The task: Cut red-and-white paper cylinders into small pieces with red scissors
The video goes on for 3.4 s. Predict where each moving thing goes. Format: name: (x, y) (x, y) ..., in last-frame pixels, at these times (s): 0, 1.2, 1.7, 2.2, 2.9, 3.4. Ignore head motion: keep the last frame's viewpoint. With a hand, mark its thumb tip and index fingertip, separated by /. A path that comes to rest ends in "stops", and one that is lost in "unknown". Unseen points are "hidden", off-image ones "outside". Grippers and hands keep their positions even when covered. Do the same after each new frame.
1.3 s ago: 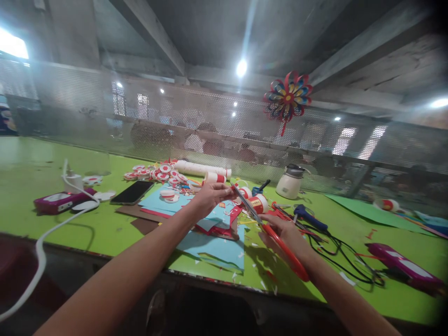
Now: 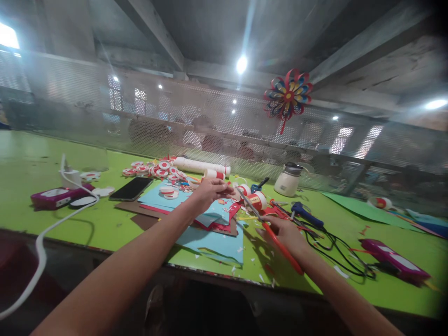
red-handled scissors: (266, 226) hidden (265, 249) stops
small red-and-white paper piece: (231, 189) (195, 177) (192, 178) (193, 178) (217, 194) (231, 192)
left hand: (230, 185)/(229, 188) (197, 174)/(197, 175) (192, 172)/(191, 174) (194, 173)/(193, 175) (220, 194)/(221, 194) (233, 201)/(234, 203)
right hand: (260, 230)/(257, 220) (209, 200)/(208, 200) (208, 202)/(205, 201) (207, 197)/(207, 200) (223, 196)/(221, 197) (235, 208)/(231, 209)

